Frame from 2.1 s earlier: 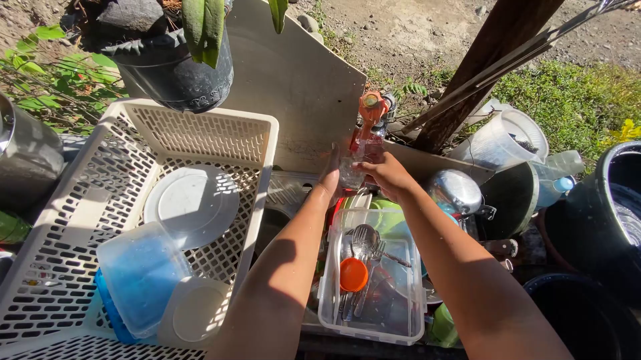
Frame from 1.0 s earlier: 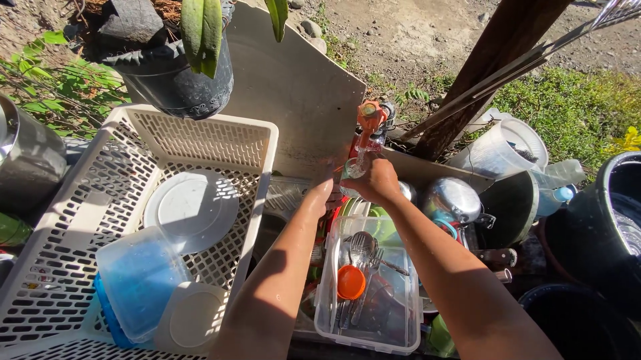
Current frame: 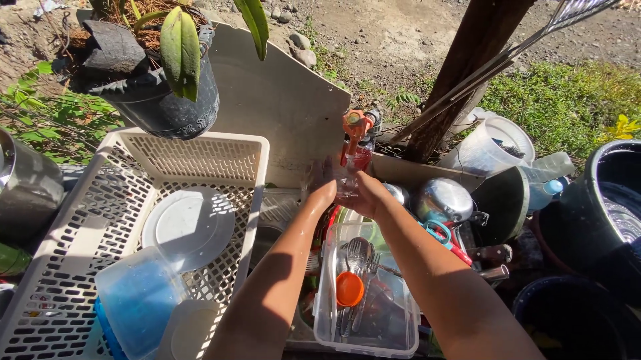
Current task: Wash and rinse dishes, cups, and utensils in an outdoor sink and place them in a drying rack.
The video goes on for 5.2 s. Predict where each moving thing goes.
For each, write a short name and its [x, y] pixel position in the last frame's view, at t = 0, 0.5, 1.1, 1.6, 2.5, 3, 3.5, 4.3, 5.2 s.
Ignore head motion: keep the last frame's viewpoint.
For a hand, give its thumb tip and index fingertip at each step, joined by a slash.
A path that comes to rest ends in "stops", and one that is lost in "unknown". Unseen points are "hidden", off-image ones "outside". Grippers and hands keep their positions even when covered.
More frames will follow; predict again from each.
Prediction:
clear drinking glass: [347, 186] [337, 186] [344, 188] [175, 283] [226, 279] stops
clear plastic utensil tub: [367, 288] [367, 288] [367, 288] [367, 288] [367, 288] [368, 267] [329, 277] [330, 296] [231, 262]
white plastic drying basket: [145, 255] [145, 255] [145, 255] [145, 255] [145, 255] [145, 255] [145, 255] [145, 255] [80, 271]
left hand: [329, 156]/[324, 166] [326, 168]/[338, 172] [340, 190]/[332, 182] [191, 296]/[167, 264] [297, 256]/[286, 236] [324, 260]/[318, 260] [290, 285]/[283, 286] [278, 309]/[252, 289] [112, 336]/[105, 326]
right hand: [349, 169]/[336, 173] [338, 178]/[339, 172] [348, 168]/[336, 179] [313, 210]/[322, 195] [421, 231]/[444, 228] [371, 269]/[387, 244] [311, 287]/[338, 243] [367, 294]/[371, 282] [264, 264]/[272, 271]

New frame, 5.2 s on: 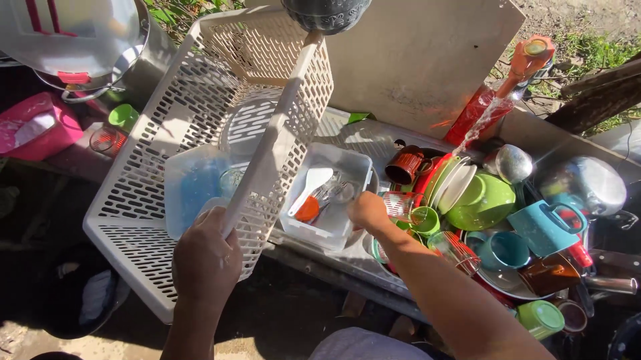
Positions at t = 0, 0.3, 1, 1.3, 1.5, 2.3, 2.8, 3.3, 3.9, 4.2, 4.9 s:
white plastic drying basket: [220, 160] [234, 173] [310, 177] stops
dark brown mug: [405, 166] [405, 166] [405, 166] [403, 167] [416, 155] [473, 156] [463, 153] [454, 154] [462, 146] [468, 147] [490, 157]
left hand: [233, 229]/[228, 218] [261, 246]/[256, 233] [404, 255]/[394, 218] [456, 253]/[449, 228] [449, 227]/[439, 209] [490, 154]/[482, 136] [473, 167]/[469, 151] [486, 164]/[476, 150] [471, 166]/[464, 135] [485, 163]/[467, 135] [490, 148]/[492, 150]
right hand: [351, 206]/[356, 216] [339, 211]/[351, 211] [480, 191]/[479, 183] [409, 188]/[418, 170] [431, 156]/[445, 161] [491, 137]/[487, 135] [484, 139]/[465, 139] [486, 143]/[476, 143] [481, 136]/[470, 132] [511, 139]/[500, 137] [509, 161]/[513, 155]

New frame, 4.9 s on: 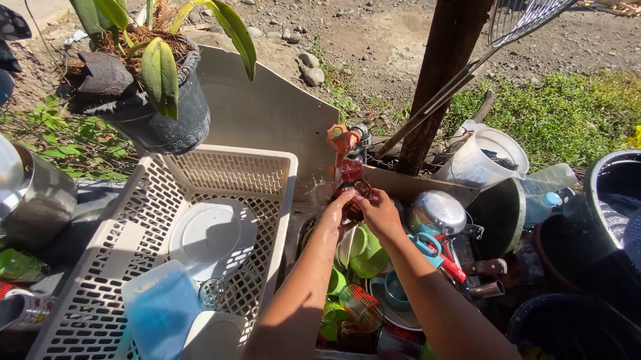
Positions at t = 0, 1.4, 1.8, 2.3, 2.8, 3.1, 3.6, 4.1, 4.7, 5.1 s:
dark brown mug: [352, 198] [215, 307] [248, 294] stops
light blue mug: [426, 248] [426, 248] [426, 248] [426, 248] [426, 248] [410, 233] [357, 190] [351, 187] [341, 189] [344, 188]
left hand: [349, 191]/[354, 191] [216, 292]/[216, 261] [309, 218]/[314, 210] [335, 235]/[326, 211] [373, 244]/[370, 222] [343, 243]/[336, 222] [337, 178]/[347, 179] [328, 178]/[350, 172] [320, 190]/[342, 186] [323, 188]/[345, 183]
right hand: [360, 198]/[368, 192] [228, 328]/[244, 311] [345, 229]/[352, 219] [371, 231]/[380, 217] [432, 250]/[446, 230] [409, 248]/[429, 216] [357, 174]/[368, 171] [364, 177]/[362, 172] [357, 181]/[348, 175] [363, 175]/[353, 173]

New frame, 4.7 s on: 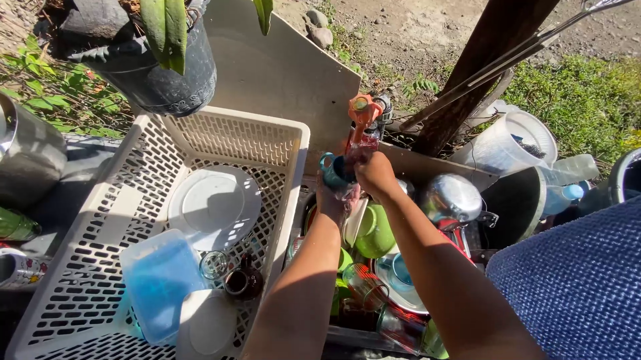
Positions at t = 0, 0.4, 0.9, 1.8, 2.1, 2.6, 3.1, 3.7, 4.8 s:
light blue mug: [340, 172] [343, 172] [341, 165] [332, 173] [341, 188] [349, 239] [349, 246] stops
small white bowl: [345, 211] [345, 211] [345, 211] [345, 211] [345, 211] [345, 211] [347, 207] [341, 167] [345, 177]
left hand: [318, 171]/[341, 168] [322, 170]/[345, 166] [335, 155]/[311, 155] [314, 169]/[336, 167] [333, 172]/[325, 183] [359, 247]/[339, 218] [338, 244]/[329, 224] [333, 175]/[327, 168] [325, 177]/[328, 180]
right hand: [359, 166]/[349, 159] [365, 160]/[356, 157] [352, 165]/[343, 163] [348, 169]/[351, 161] [358, 181]/[358, 182] [370, 245]/[361, 230] [345, 205]/[355, 207] [335, 167]/[327, 161] [361, 162]/[358, 153]

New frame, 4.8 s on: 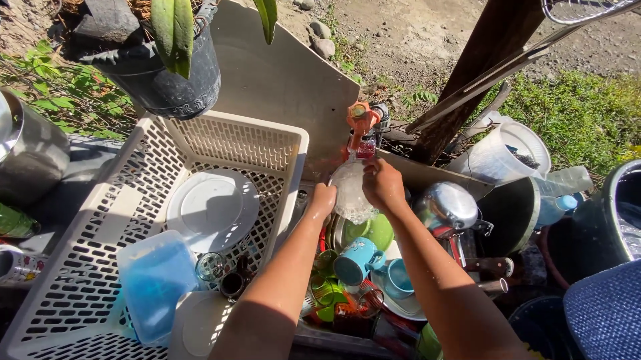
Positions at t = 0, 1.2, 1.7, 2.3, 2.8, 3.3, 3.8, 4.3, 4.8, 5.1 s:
small white bowl: [353, 186] [208, 202] [154, 245] [145, 255] [145, 255] [145, 255] [145, 255] [145, 255] hidden hidden
small white bowl: hidden [350, 214] [362, 212] [366, 206] [350, 168] [354, 172] [364, 168] [348, 180] [141, 238] [173, 213]
left hand: [332, 185]/[334, 189] [212, 204]/[196, 182] [187, 264]/[152, 231] [358, 226]/[349, 196] [342, 167]/[353, 171] [339, 172]/[348, 172] [351, 166]/[356, 157] [329, 173]/[334, 157] [168, 230]/[140, 242] [236, 213]/[215, 193]
right hand: [370, 172]/[366, 163] [350, 206]/[359, 192] [354, 208]/[368, 196] [376, 200]/[383, 191] [357, 145]/[353, 148] [344, 173]/[343, 167] [379, 161]/[372, 161] [368, 177]/[360, 177] [353, 211]/[361, 192] [344, 198]/[351, 195]

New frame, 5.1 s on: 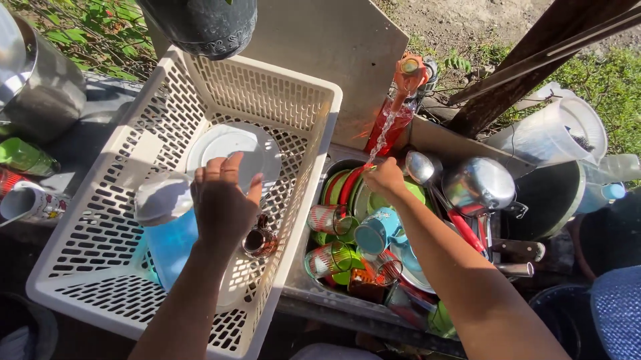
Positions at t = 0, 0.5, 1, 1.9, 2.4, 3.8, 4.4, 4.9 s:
small white bowl: [163, 198] [163, 198] [163, 198] [163, 198] [163, 198] [163, 198] [176, 168] [139, 147]
larger white bowl: [373, 192] [389, 177] [387, 143] [386, 146] [380, 145] [386, 148] [306, 137] [206, 160]
left hand: [260, 179]/[238, 156] [385, 203]/[374, 159] [364, 140]/[369, 147] [352, 146]/[361, 146] [357, 149]/[355, 148] [382, 160]/[364, 146] [200, 146]/[183, 125] [179, 155]/[175, 137]
right hand: [366, 173]/[373, 170] [397, 166]/[396, 164] [390, 126]/[382, 124] [408, 154]/[411, 131] [393, 162]/[404, 145] [406, 154]/[399, 144] [358, 138]/[345, 124] [244, 157]/[245, 157]

